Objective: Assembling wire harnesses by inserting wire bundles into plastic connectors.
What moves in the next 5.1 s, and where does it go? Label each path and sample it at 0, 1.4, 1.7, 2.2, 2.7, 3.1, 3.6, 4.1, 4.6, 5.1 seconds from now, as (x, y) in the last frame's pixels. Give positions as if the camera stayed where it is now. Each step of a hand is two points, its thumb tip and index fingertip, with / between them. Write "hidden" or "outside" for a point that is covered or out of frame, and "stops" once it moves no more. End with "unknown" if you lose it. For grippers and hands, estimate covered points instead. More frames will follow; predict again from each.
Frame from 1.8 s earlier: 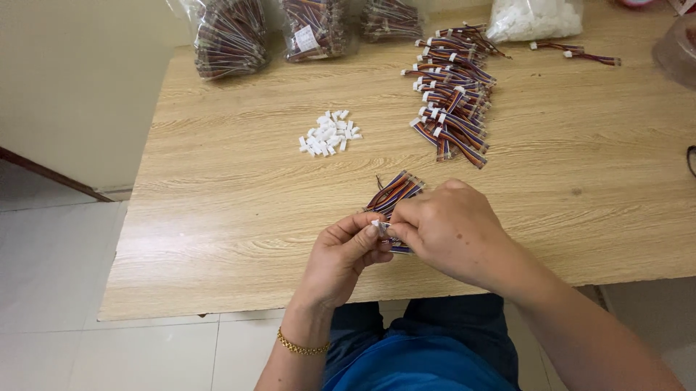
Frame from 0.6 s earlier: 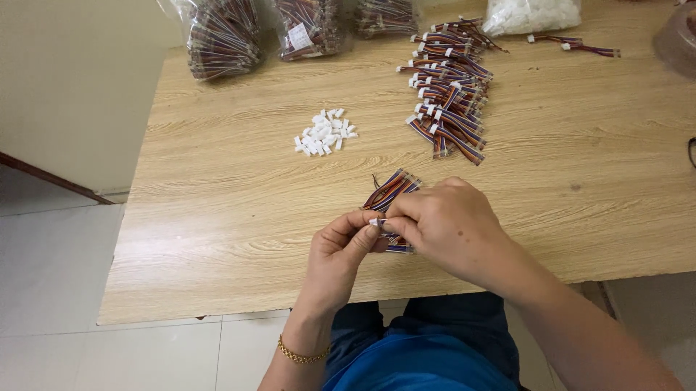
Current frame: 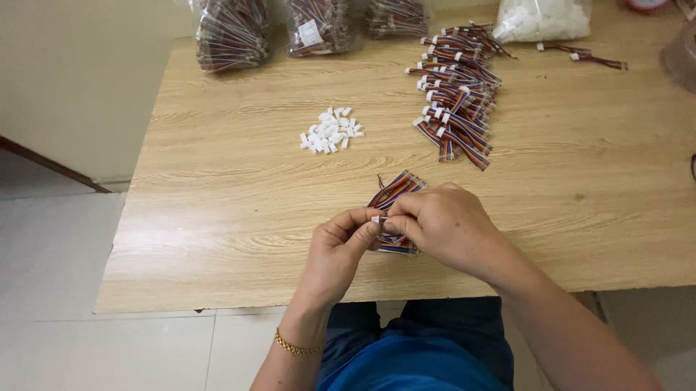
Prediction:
multicolored ribbon wire: (385, 220) (390, 220) (388, 220) (388, 222) (390, 221) (387, 220) (387, 221) (386, 214) (404, 195) (398, 199)
white plastic connector: (376, 219) (378, 218) (375, 217) (378, 219) (380, 220) (374, 218) (377, 221) (376, 212) (371, 191) (363, 194)
left hand: (378, 224)/(382, 214) (377, 220)/(383, 211) (375, 218)/(382, 210) (378, 223)/(384, 212) (385, 223)/(387, 212) (374, 219)/(381, 212) (380, 223)/(384, 215) (381, 216)/(385, 207) (369, 206)/(375, 205) (379, 210)/(383, 211)
right hand: (392, 221)/(402, 224) (398, 224)/(403, 234) (394, 218)/(396, 225) (391, 220)/(399, 226) (394, 216)/(401, 221) (395, 219)/(403, 229) (391, 221)/(403, 226) (394, 215)/(402, 223) (414, 202)/(412, 207) (409, 207)/(406, 209)

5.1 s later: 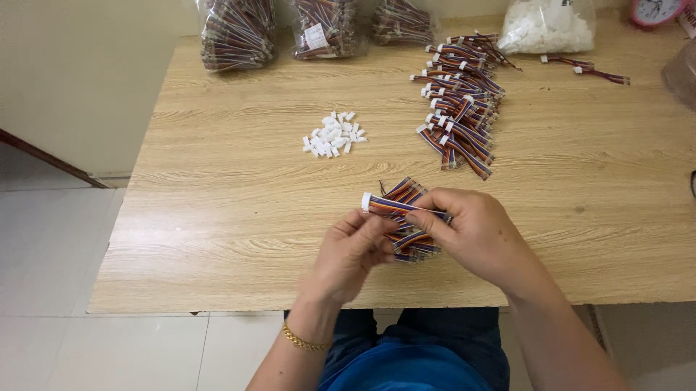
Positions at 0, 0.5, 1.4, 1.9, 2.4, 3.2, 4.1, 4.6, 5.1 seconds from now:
multicolored ribbon wire: (401, 207) (395, 206) (400, 208) (400, 201) (401, 210) (393, 217) (393, 227) stops
white plastic connector: (367, 201) (363, 196) (379, 198) (381, 191) (382, 205) (377, 211) (376, 223) stops
right hand: (413, 217)/(410, 218) (408, 215)/(409, 213) (398, 223)/(396, 225) (396, 219)/(401, 218) (407, 227)/(408, 232) (396, 228)/(397, 236) (398, 247)/(403, 251) (401, 238)/(405, 251) (399, 235)/(405, 244)

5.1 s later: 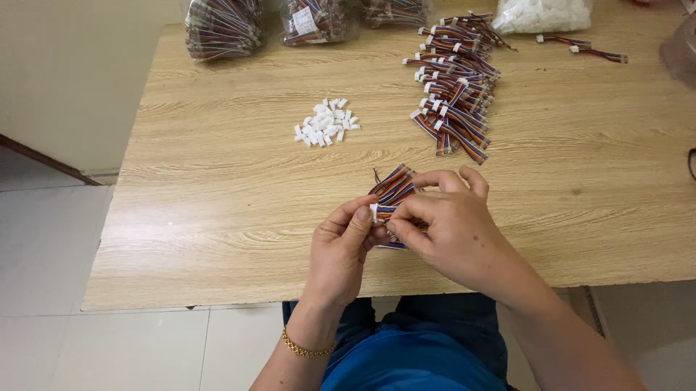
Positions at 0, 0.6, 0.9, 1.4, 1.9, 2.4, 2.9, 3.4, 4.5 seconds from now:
right hand: (393, 223)/(399, 231) (392, 217)/(401, 230) (390, 215)/(398, 231) (389, 219)/(395, 224) (388, 217)/(399, 224) (390, 218)/(400, 227) (388, 218)/(400, 227) (388, 213)/(395, 217) (384, 212)/(388, 213)

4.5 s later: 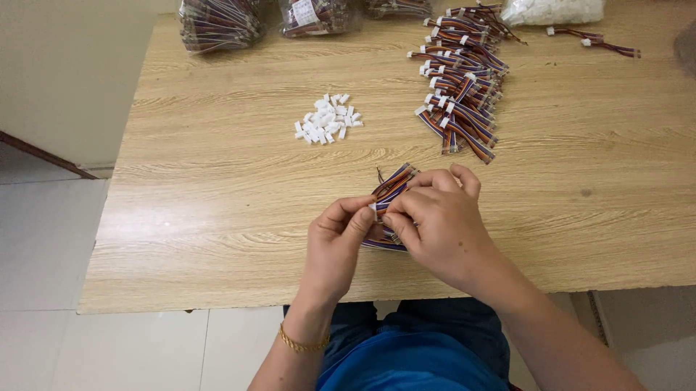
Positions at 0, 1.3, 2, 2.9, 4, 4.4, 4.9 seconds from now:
multicolored ribbon wire: (384, 212) (406, 254) hidden hidden (507, 107) stops
white plastic connector: (373, 211) (407, 228) hidden hidden (521, 88) stops
multicolored ribbon wire: hidden hidden hidden hidden (426, 187) (396, 159) (398, 162)
left hand: (367, 210)/(373, 199) (388, 189)/(388, 179) (406, 320)/(411, 315) (412, 241)/(403, 239) (410, 198)/(403, 164) (400, 179)/(405, 176) (388, 179)/(396, 180)
right hand: (388, 217)/(393, 218) (430, 165)/(422, 169) (462, 327)/(471, 305) (461, 196)/(466, 160) (444, 186)/(443, 165) (412, 155)/(406, 121) (415, 157)/(399, 125)

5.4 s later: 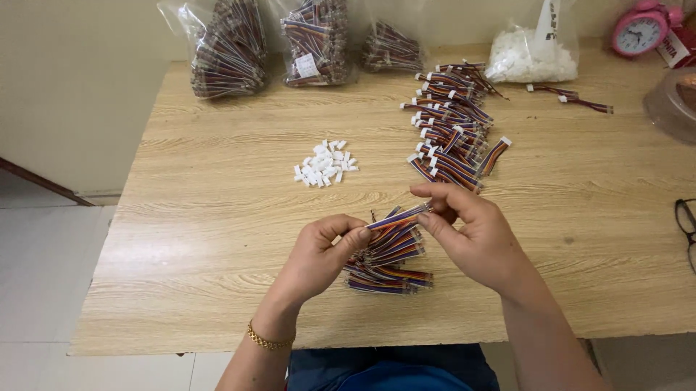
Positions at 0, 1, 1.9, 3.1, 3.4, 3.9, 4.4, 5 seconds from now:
multicolored ribbon wire: (396, 218) (379, 242) (389, 221) (375, 235) (380, 232) (379, 237) stops
left hand: (369, 232)/(375, 236) (371, 245)/(371, 245) (302, 178)/(299, 175) (358, 229)/(358, 221) (357, 230)/(360, 214) (357, 231)/(366, 217) (360, 233)/(369, 220) (365, 233)/(372, 221)
right hand: (423, 217)/(416, 190) (383, 243)/(382, 245) (394, 223)/(390, 228) (378, 240)/(373, 246) (383, 239)/(381, 247) (387, 244)/(386, 251) (386, 249)/(385, 254) (388, 244)/(389, 250)

